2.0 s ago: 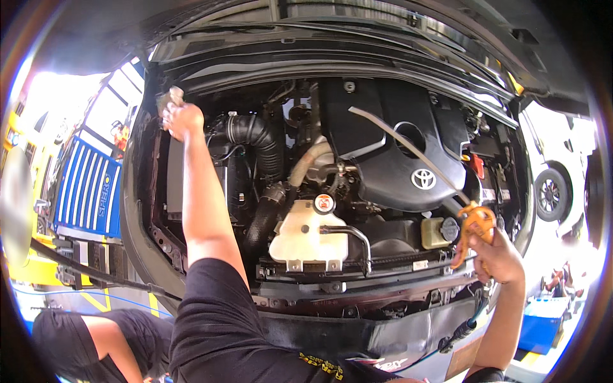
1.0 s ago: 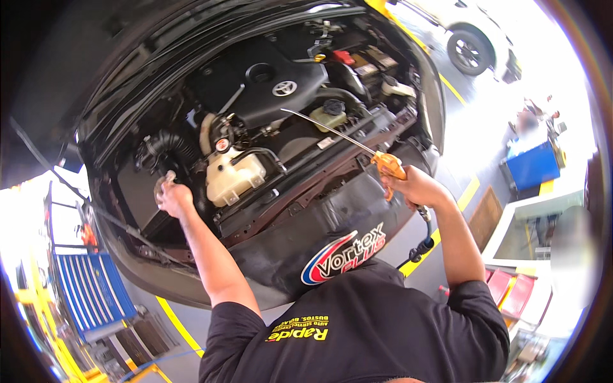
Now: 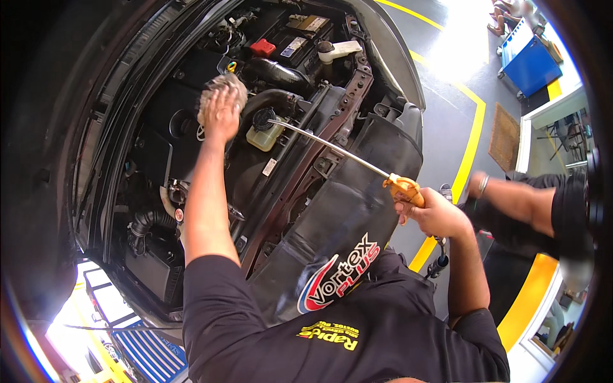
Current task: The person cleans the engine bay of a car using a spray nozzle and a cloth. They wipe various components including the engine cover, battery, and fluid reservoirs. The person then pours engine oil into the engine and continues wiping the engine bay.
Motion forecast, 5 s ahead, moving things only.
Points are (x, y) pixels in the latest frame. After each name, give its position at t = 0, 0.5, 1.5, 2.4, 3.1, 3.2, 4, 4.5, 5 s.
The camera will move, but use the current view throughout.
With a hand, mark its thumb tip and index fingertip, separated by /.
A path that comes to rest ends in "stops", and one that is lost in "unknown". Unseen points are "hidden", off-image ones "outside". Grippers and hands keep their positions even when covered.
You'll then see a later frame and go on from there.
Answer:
orange air spray gun with long nozzle and hose: (403, 189) (459, 125) (397, 29) (307, 4) (392, 73) (406, 90) (357, 186) (316, 220) (324, 193)
green and grey cloth: (223, 96) (267, 63) (242, 59) (397, 321) (358, 321) (354, 311) (244, 282) (215, 271) (187, 250)
left hand: (236, 106)/(234, 90) (281, 68)/(273, 60) (250, 53)/(239, 58) (396, 329)/(388, 330) (358, 332)/(350, 329) (351, 322)/(343, 318) (240, 278)/(231, 281) (208, 273)/(206, 273) (191, 239)/(176, 234)
right hand: (396, 207)/(397, 208) (455, 137)/(458, 148) (403, 37)/(417, 46) (305, 13)/(326, 16) (403, 86)/(412, 85) (412, 97)/(422, 97) (362, 204)/(374, 196) (322, 240)/(341, 225) (324, 216)/(341, 206)

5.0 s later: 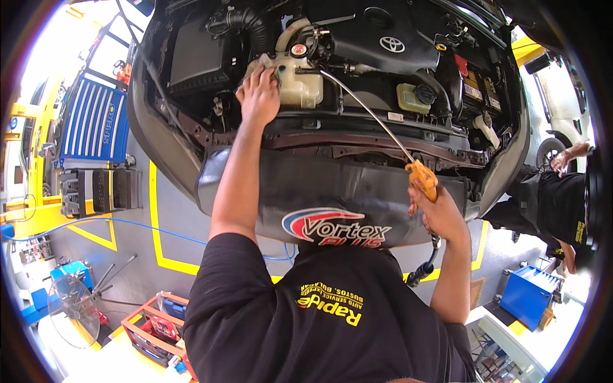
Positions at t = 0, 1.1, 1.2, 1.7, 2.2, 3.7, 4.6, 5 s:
orange air spray gun with long nozzle and hose: (421, 177) (417, 167) (426, 167) (428, 166) (423, 170) (422, 174) (417, 174) (491, 200)
green and grey cloth: (259, 75) (278, 98) (278, 98) (305, 80) (301, 45) (296, 92) (240, 74) (367, 91)
left hand: (274, 73)/(270, 56) (300, 105)/(299, 96) (295, 102)/(293, 93) (318, 101)/(319, 93) (302, 52)/(300, 48) (305, 103)/(305, 87) (247, 71)/(242, 76) (391, 106)/(382, 87)
right hand: (409, 188)/(412, 195) (410, 181)/(414, 186) (417, 178)/(422, 185) (419, 178)/(421, 188) (420, 179)/(425, 190) (416, 185)/(420, 190) (413, 185)/(418, 191) (480, 203)/(477, 207)

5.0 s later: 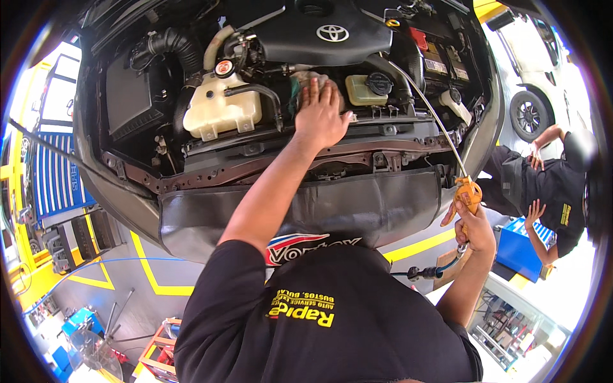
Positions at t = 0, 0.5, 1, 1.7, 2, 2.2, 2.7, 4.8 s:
orange air spray gun with long nozzle and hose: (467, 192) (447, 193) (457, 191) (460, 213) (458, 221) (448, 218) (418, 214) (401, 172)
green and grey cloth: (312, 91) (296, 93) (315, 83) (381, 80) (343, 93) (315, 89) (300, 157) (406, 152)
left hand: (342, 104)/(329, 83) (318, 106)/(301, 87) (331, 98)/(330, 87) (378, 82)/(378, 75) (345, 93)/(338, 89) (305, 92)/(303, 92) (277, 147)/(294, 138) (399, 159)/(390, 148)
right hand: (456, 198)/(452, 201) (436, 204)/(435, 206) (449, 201)/(449, 212) (451, 219)/(448, 232) (450, 225)/(445, 235) (438, 225)/(432, 227) (409, 221)/(403, 228) unknown

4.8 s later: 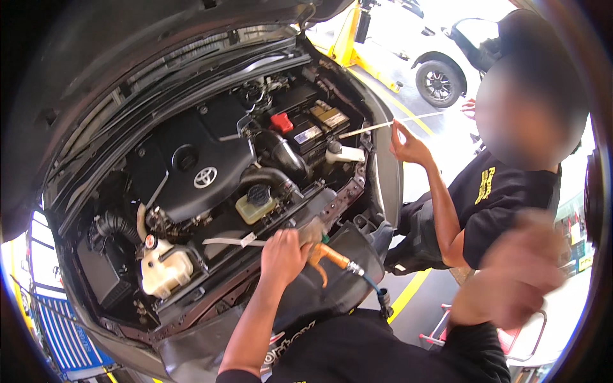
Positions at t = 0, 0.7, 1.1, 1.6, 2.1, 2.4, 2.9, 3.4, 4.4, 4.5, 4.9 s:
orange air spray gun with long nozzle and hose: (316, 252) (304, 267) (307, 262) (368, 297) (399, 313) (349, 355) outside hidden hidden hidden outside
green and grey cloth: (310, 234) (244, 255) (243, 256) outside outside outside outside outside outside outside outside
left hand: (308, 243)/(295, 240) (242, 256)/(228, 251) (234, 258)/(230, 253) outside outside outside outside outside outside outside outside
right hand: (534, 341)/(563, 315) (312, 292)/(298, 276) (312, 291)/(301, 277) (372, 267)/(364, 260) (394, 290)/(389, 283) (383, 304)/(379, 298) (277, 372)/(275, 365) unknown

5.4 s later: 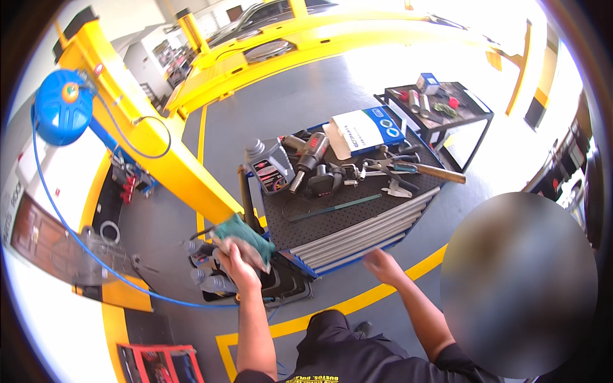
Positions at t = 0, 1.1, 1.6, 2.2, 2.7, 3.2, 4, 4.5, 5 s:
green and grey cloth: (242, 243) outside outside hidden hidden hidden hidden hidden hidden
grey engine oil bottle: (270, 166) (232, 258) outside hidden hidden hidden hidden hidden hidden
grey oil bottle cap: (254, 147) (217, 228) outside hidden hidden hidden hidden hidden hidden
left hand: (229, 245)/(227, 239) outside outside unknown
right hand: (366, 265)/(368, 256) (242, 248)/(215, 219) outside unknown

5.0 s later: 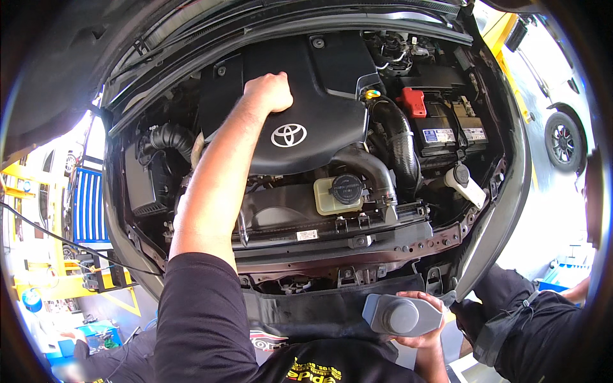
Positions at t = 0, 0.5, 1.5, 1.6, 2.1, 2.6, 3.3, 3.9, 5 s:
grey engine oil bottle: (401, 315) (402, 312) (403, 299) (404, 298) (403, 298) (398, 304) (365, 201) (328, 97) (316, 86)
black oil filler cap: (275, 94) (274, 97) (265, 264) (282, 290) (313, 294) (303, 306) stops
grey oil bottle cap: (401, 316) (404, 312) (421, 289) (423, 282) (415, 276) (399, 281) (347, 191) (266, 77) (216, 151)
left hand: (274, 94)/(274, 88) (269, 105)/(278, 95) (265, 275)/(251, 269) (282, 298)/(272, 294) (306, 303)/(300, 294) (301, 319)/(289, 293) (344, 159)/(309, 161) (272, 73)/(282, 47) (203, 134)/(220, 148)
right hand: (391, 342)/(419, 294) (390, 338)/(421, 290) (399, 320)/(429, 282) (401, 315)/(428, 281) (396, 308)/(421, 280) (383, 321)/(403, 285) (355, 227)/(383, 196) (320, 107)/(324, 60) (311, 103)/(317, 54)

